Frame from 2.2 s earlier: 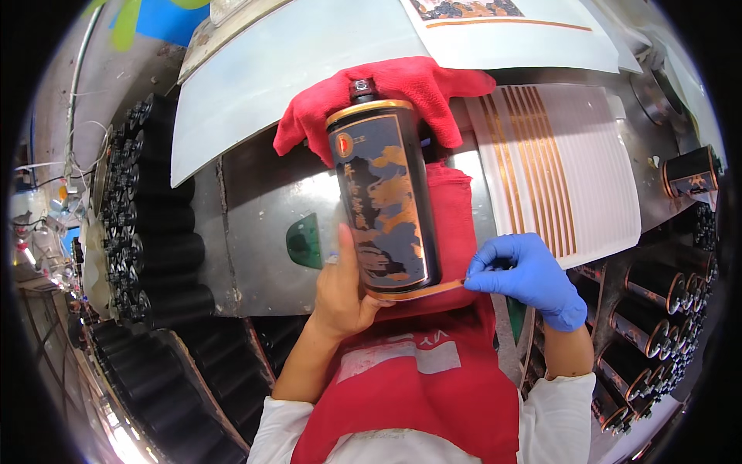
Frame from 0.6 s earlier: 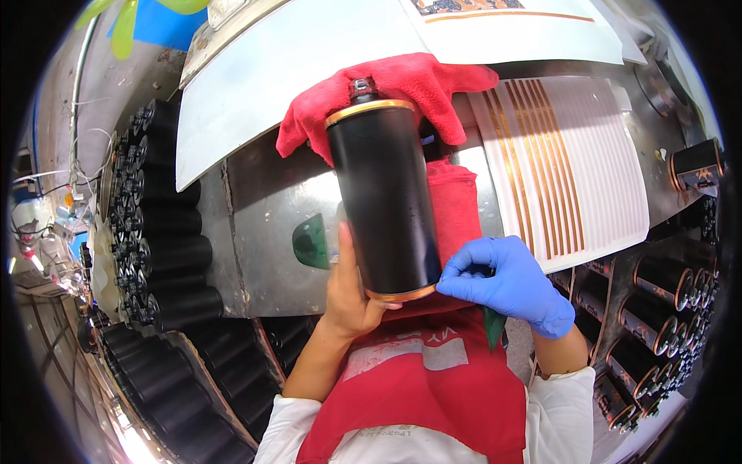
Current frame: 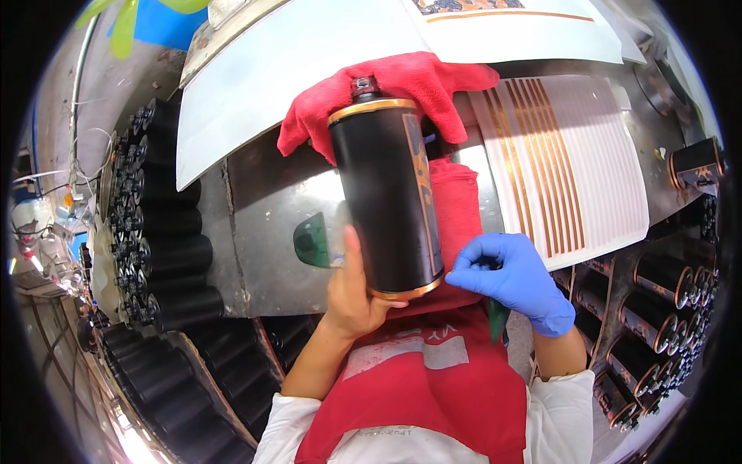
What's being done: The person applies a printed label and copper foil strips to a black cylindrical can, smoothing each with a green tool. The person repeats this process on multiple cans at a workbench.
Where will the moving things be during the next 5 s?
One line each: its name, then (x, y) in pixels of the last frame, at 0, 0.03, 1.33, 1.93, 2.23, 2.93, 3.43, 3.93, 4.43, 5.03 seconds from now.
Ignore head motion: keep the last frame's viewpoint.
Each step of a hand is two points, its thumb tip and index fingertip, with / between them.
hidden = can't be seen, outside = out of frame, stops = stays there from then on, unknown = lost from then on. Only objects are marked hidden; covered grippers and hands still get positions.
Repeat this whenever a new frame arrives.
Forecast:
black cylindrical can: (387, 195) (387, 195) (383, 204) (382, 202) (385, 201) (371, 198) (387, 197) (386, 199) (385, 198) (388, 203)
green scraper tool: (497, 318) (500, 319) (489, 326) (490, 324) (519, 290) (451, 318) (488, 287) (473, 286) stops
left hand: (418, 305)/(356, 225) (414, 306)/(349, 226) (396, 282)/(349, 199) (406, 280)/(349, 195) (437, 283)/(354, 197) (429, 269)/(396, 202) (383, 269)/(345, 215) (401, 279)/(332, 211) (399, 280)/(336, 215) (405, 279)/(338, 220)
right hand: (449, 279)/(455, 276) (451, 279)/(457, 276) (442, 278)/(450, 278) (442, 279)/(450, 279) (522, 216)/(495, 235) (443, 317)/(461, 284) (486, 276)/(500, 249) (478, 272)/(486, 247) (472, 275)/(481, 250) (473, 270)/(482, 244)

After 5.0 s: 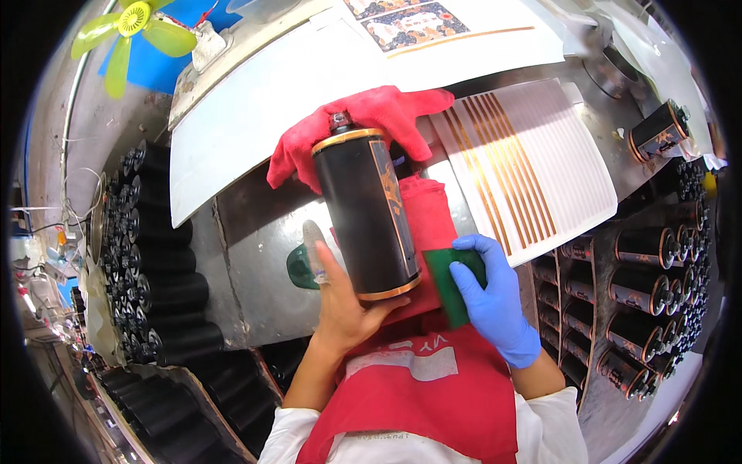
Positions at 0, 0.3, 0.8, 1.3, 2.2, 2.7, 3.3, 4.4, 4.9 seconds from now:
black cylindrical can: (368, 213) (368, 213) (364, 212) (374, 213) (341, 6) (265, 19) (250, 22) stops
black cylindrical can: hidden hidden hidden hidden (186, 339) (186, 339) (274, 319) (382, 211) (390, 211)
green scraper tool: (452, 282) (451, 284) (364, 144) (420, 141) outside outside hidden (450, 75) (422, 91)
printed decorative label: (415, 27) (415, 27) (415, 27) (415, 27) (415, 27) (415, 27) (415, 27) (382, 35) (369, 31)
copper foil strip: (391, 292) (395, 294) (376, 277) (377, 279) (360, 86) (299, 55) (283, 61) stops
left hand: (392, 287)/(326, 236) (385, 284)/(339, 230) (382, 292)/(336, 235) (373, 281)/(342, 249) (224, 262)/(212, 235) (157, 339)/(141, 347) (227, 335)/(205, 325) (392, 241)/(332, 184) (400, 239)/(334, 180)
right hand: (451, 268)/(456, 244) (452, 269)/(456, 249) (348, 132)/(348, 122) (359, 138)/(382, 121) outside outside (382, 336)/(338, 249) (408, 50)/(427, 22) (381, 54)/(366, 44)

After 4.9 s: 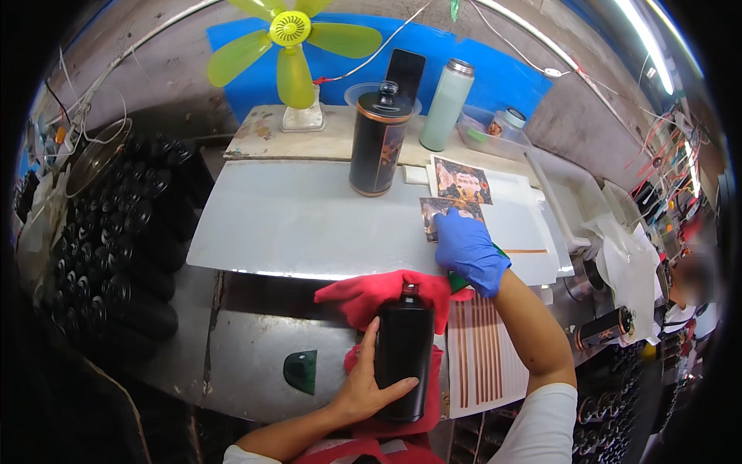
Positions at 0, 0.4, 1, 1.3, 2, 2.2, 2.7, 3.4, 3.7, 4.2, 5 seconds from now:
green scraper tool: (459, 280) (477, 263) (500, 352) hidden hidden hidden (464, 416) (447, 373) (447, 371) (454, 404) (440, 423)
printed decorative label: (450, 217) (462, 211) (441, 269) (408, 351) (400, 362) (399, 364) (400, 366) (402, 369) (401, 366) (401, 363) (400, 360)
left hand: (413, 383)/(374, 321) (416, 379)/(378, 319) (396, 372)/(382, 313) (388, 323)/(386, 310) (414, 355)/(383, 311) (412, 359)/(380, 313) (377, 400)/(362, 376) (377, 329)/(373, 330) (378, 326)/(375, 328) (365, 357)/(358, 338) (387, 393)/(389, 345)
right hand: (446, 237)/(439, 222) (464, 216)/(462, 219) (469, 312)/(457, 291) (444, 394)/(421, 381) (428, 411)/(411, 397) (428, 414)/(410, 401) (449, 378)/(440, 360) (433, 325)/(431, 326) (434, 323)/(432, 325) (433, 371)/(431, 369) (415, 393)/(416, 364)

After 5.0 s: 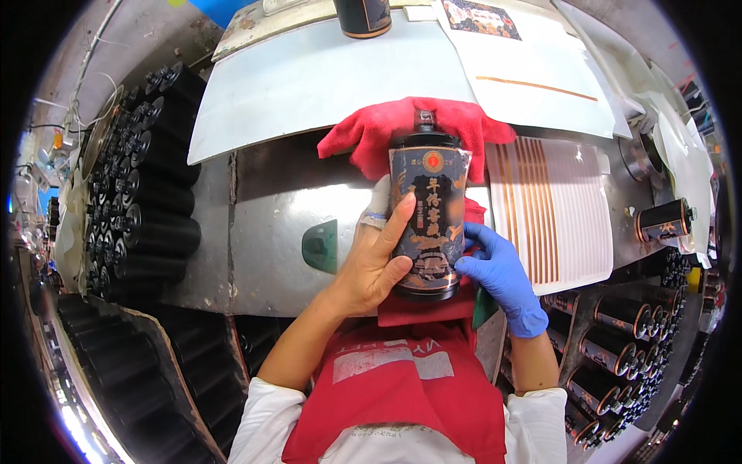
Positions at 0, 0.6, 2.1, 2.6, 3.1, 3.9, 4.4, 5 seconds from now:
green scraper tool: (483, 307) (469, 290) (414, 148) (469, 193) (493, 202) (469, 238) (461, 197) (467, 249)
green scraper tool: (320, 246) (320, 246) (319, 252) (395, 185) (366, 200) (387, 237) (356, 223) (323, 229)
left hand: (410, 260)/(409, 196) (414, 224)/(391, 155) (329, 253)/(306, 234) (413, 168)/(393, 151) (370, 186)/(354, 173) (399, 228)/(380, 210) (353, 214)/(345, 205) (359, 242)/(332, 203)
right hand: (451, 263)/(453, 227) (437, 243)/(469, 160) (457, 166)/(430, 147) (471, 183)/(487, 151) (495, 194)/(506, 166) (471, 229)/(487, 201) (465, 190)/(477, 172) (477, 266)/(492, 259)

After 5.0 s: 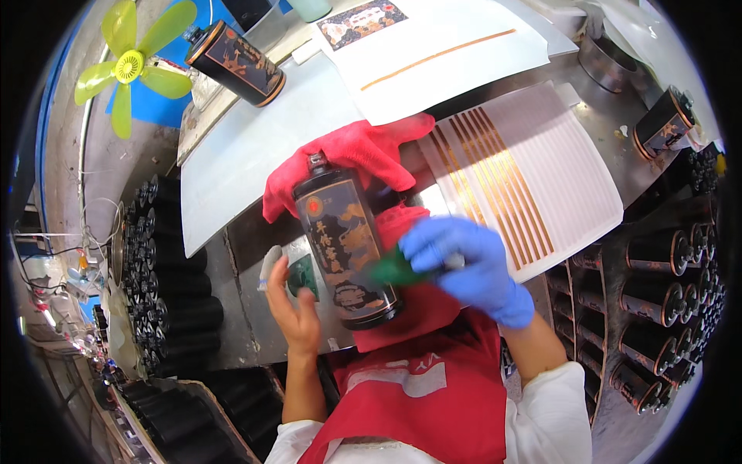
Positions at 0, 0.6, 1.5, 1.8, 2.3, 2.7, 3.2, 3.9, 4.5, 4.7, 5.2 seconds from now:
black cylindrical can: (347, 246) (342, 248) (364, 237) (368, 238) (372, 240) (364, 245) (364, 249) (366, 247) (348, 244) stops
green scraper tool: (398, 268) (370, 239) (359, 213) (359, 347) (356, 364) (528, 95) (534, 129) (514, 143) (533, 235) (536, 339) (537, 228)
printed decorative label: (345, 249) (340, 254) (375, 238) (380, 240) (383, 243) (371, 247) (372, 252) (375, 249) (358, 245) stops
copper foil strip: (438, 55) (438, 55) (438, 55) (438, 55) (438, 55) (438, 55) (440, 68) (428, 89) (380, 212) (272, 310) (314, 224)
left hand: (313, 288)/(285, 261) (360, 319)/(334, 306) (378, 317)/(338, 297) (380, 316)/(331, 289) (387, 328)/(316, 274) (397, 331)/(319, 254) (395, 329)/(318, 258) (394, 332)/(322, 263) (354, 333)/(321, 264) (287, 266)/(360, 250) (265, 221)/(321, 233)
right hand: (421, 280)/(424, 271) (380, 245)/(370, 222) (377, 266)/(367, 251) (380, 335)/(351, 322) (390, 365)/(362, 351) (513, 56)/(505, 48) (520, 95)/(513, 79) (478, 102)/(479, 112) (478, 219)/(458, 203) (456, 283)/(417, 263) (454, 196)/(440, 185)

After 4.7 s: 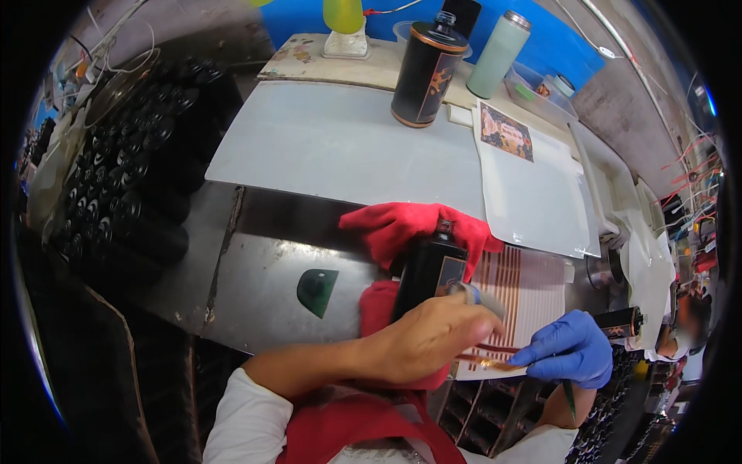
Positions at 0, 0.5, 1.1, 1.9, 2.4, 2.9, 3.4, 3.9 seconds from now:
black cylindrical can: (429, 278) (429, 278) (429, 278) (429, 278) (429, 278) (425, 301) stops
green scraper tool: (569, 398) (556, 355) (516, 312) (508, 308) (503, 308) (505, 309) (513, 313) (500, 311)
printed decorative label: (450, 275) (450, 275) (450, 275) (450, 275) (450, 275) (432, 305) (420, 287) (409, 282)
copper foil strip: (487, 360) (474, 295) (463, 254) (453, 252) (452, 255) (449, 256) (450, 256) (442, 255)
left hand: (482, 327)/(489, 329) (426, 262)/(441, 293) (419, 253)/(415, 252) (418, 245)/(401, 239) (411, 245)/(392, 244) (407, 389)/(412, 320) (407, 362)/(436, 342) (397, 371)/(417, 337)
right hand: (529, 368)/(516, 351) (522, 317)/(511, 304) (493, 266)/(494, 274) (484, 266)/(487, 272) (481, 266)/(480, 271) (481, 267)/(478, 272) (488, 268)/(484, 274) (475, 266)/(471, 271)

